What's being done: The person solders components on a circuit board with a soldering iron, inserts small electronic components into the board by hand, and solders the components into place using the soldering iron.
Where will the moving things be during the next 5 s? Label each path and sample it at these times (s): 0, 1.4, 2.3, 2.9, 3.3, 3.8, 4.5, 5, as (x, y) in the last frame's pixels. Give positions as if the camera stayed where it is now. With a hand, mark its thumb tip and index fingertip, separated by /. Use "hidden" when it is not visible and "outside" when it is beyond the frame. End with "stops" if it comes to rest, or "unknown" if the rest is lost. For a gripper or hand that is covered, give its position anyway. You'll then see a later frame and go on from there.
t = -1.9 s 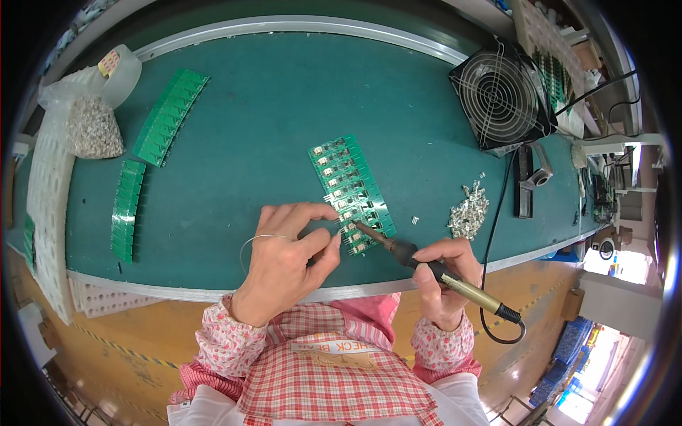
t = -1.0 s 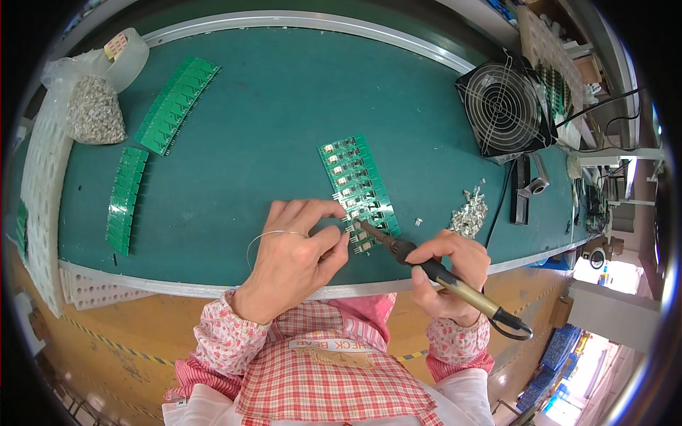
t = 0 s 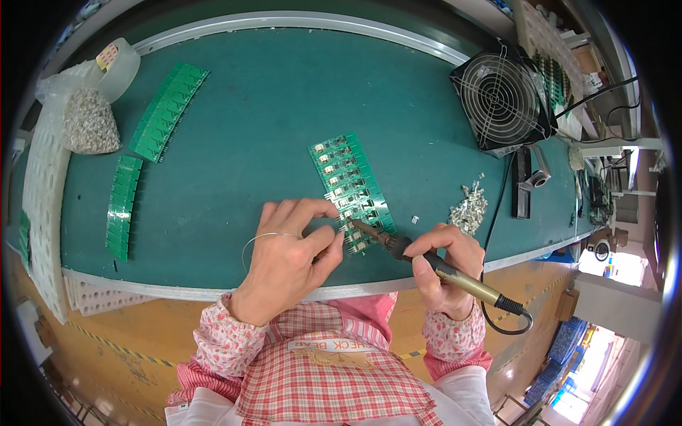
green circuit board panel with connectors: (352, 192) (352, 192) (352, 192) (352, 192) (352, 192) (352, 192) (342, 180) (346, 182)
soldering iron: (435, 265) (445, 267) (435, 250) (455, 238) (460, 236) (454, 243) (438, 265) (422, 279)
thin solder wire: (261, 235) (261, 234) (260, 232) (191, 212) (190, 215) (188, 220) (242, 195) (259, 170)
left hand: (335, 239)/(321, 248) (334, 240)/(320, 248) (328, 237)/(315, 244) (255, 196)/(255, 206) (179, 129)/(214, 156) (261, 220)/(257, 214) (306, 216)/(314, 192) (320, 208)/(330, 177)
right hand: (410, 259)/(416, 250) (426, 265)/(430, 257) (424, 234)/(435, 237) (459, 230)/(452, 220) (463, 225)/(454, 216) (452, 232)/(453, 224) (427, 254)/(437, 247) (393, 265)/(420, 260)

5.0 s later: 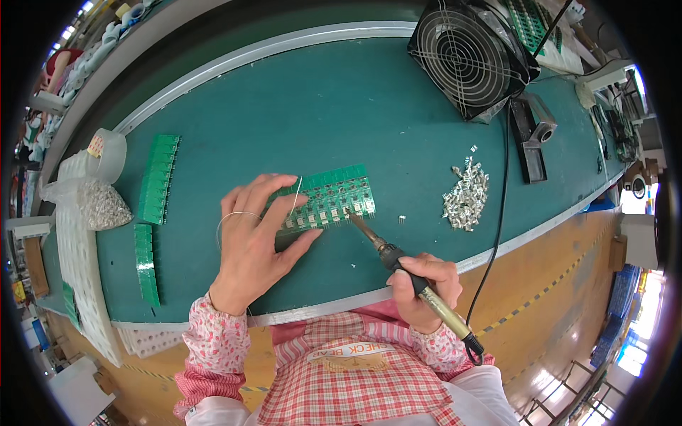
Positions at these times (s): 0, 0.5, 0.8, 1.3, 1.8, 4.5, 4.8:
green circuit board panel with connectors: (320, 200) (320, 200) (320, 199) (314, 207) (307, 209) (321, 206) (321, 206)
soldering iron: (416, 281) (405, 283) (405, 281) (431, 257) (385, 244) (404, 252) (419, 251)
thin solder wire: (237, 213) (242, 209) (242, 209) (220, 228) (233, 257) (240, 260) (239, 260)
left hand: (305, 229)/(300, 201) (310, 229)/(304, 199) (311, 230)/(304, 196) (283, 240)/(294, 217) (300, 253)/(293, 239) (311, 262)/(297, 240) (313, 263)/(298, 241)
right hand: (384, 271)/(409, 262) (380, 272)/(399, 261) (380, 271)/(399, 261) (414, 255)/(427, 243) (373, 257)/(375, 227) (379, 256)/(384, 243) (395, 253)/(403, 240)

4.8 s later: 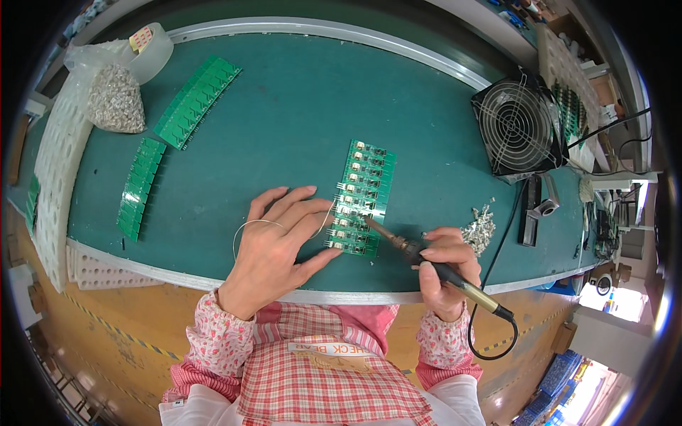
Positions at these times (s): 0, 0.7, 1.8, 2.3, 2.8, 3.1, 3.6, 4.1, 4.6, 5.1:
green circuit board panel with connectors: (361, 198) (359, 205) (349, 209) (348, 205) (348, 206) (349, 206) (347, 206) (347, 207) (346, 206) (338, 204)
soldering iron: (439, 267) (521, 276) (415, 305) (410, 301) (406, 301) (401, 303) (406, 302) (405, 302) (395, 306) (434, 303)
thin solder wire: (256, 220) (267, 231) (270, 209) (288, 202) (284, 203) (277, 208) (272, 202) (273, 200) stops
left hand: (331, 249)/(328, 223) (332, 263)/(329, 237) (332, 233)/(319, 237) (342, 241)/(329, 245) (339, 241)/(327, 248) (336, 240)/(328, 243) (335, 239)/(331, 229) (336, 238)/(335, 225) (335, 238)/(334, 225) (327, 234)/(330, 220)
right hand: (417, 263)/(429, 254) (514, 267)/(521, 259) (388, 288)/(415, 283) (383, 284)/(409, 278) (381, 285)/(406, 280) (378, 288)/(400, 282) (383, 285)/(403, 281) (382, 284)/(403, 281) (374, 290)/(391, 287) (404, 288)/(422, 283)

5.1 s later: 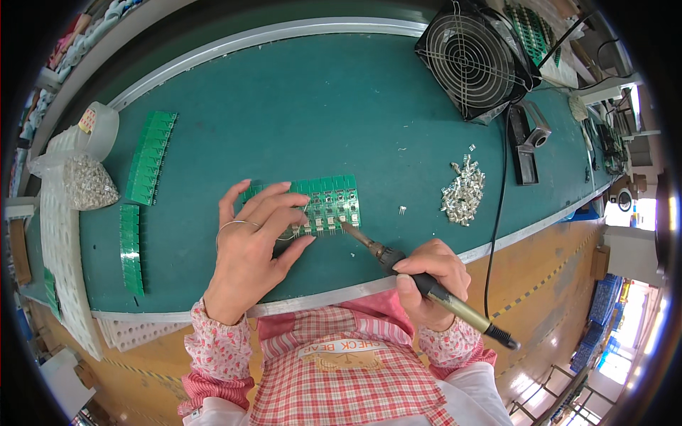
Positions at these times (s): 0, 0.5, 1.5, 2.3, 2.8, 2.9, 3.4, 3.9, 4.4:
green circuit board panel with connectors: (302, 207) (303, 207) (301, 208) (294, 202) (293, 199) (291, 199) (289, 198) (306, 192) (306, 192)
soldering iron: (424, 281) (393, 290) (415, 280) (542, 173) (516, 225) (502, 231) (480, 247) (474, 245) (561, 197)
thin solder wire: (235, 222) (237, 223) (236, 223) (229, 218) (242, 262) (251, 254) (226, 261) (223, 266) hidden
left hand: (302, 238)/(297, 225) (305, 238)/(301, 226) (305, 238)/(301, 225) (279, 224)/(291, 212) (313, 248)/(292, 241) (318, 245)/(299, 235) (296, 250)/(278, 237) (276, 253)/(271, 237) (178, 320)/(192, 319)
right hand: (390, 273)/(404, 264) (369, 274)/(369, 269) (378, 271)/(390, 261) (540, 160)/(546, 145) (512, 216)/(523, 202) (492, 222)/(504, 208) (466, 240)/(479, 226) (458, 240)/(469, 226) (560, 190)/(561, 183)

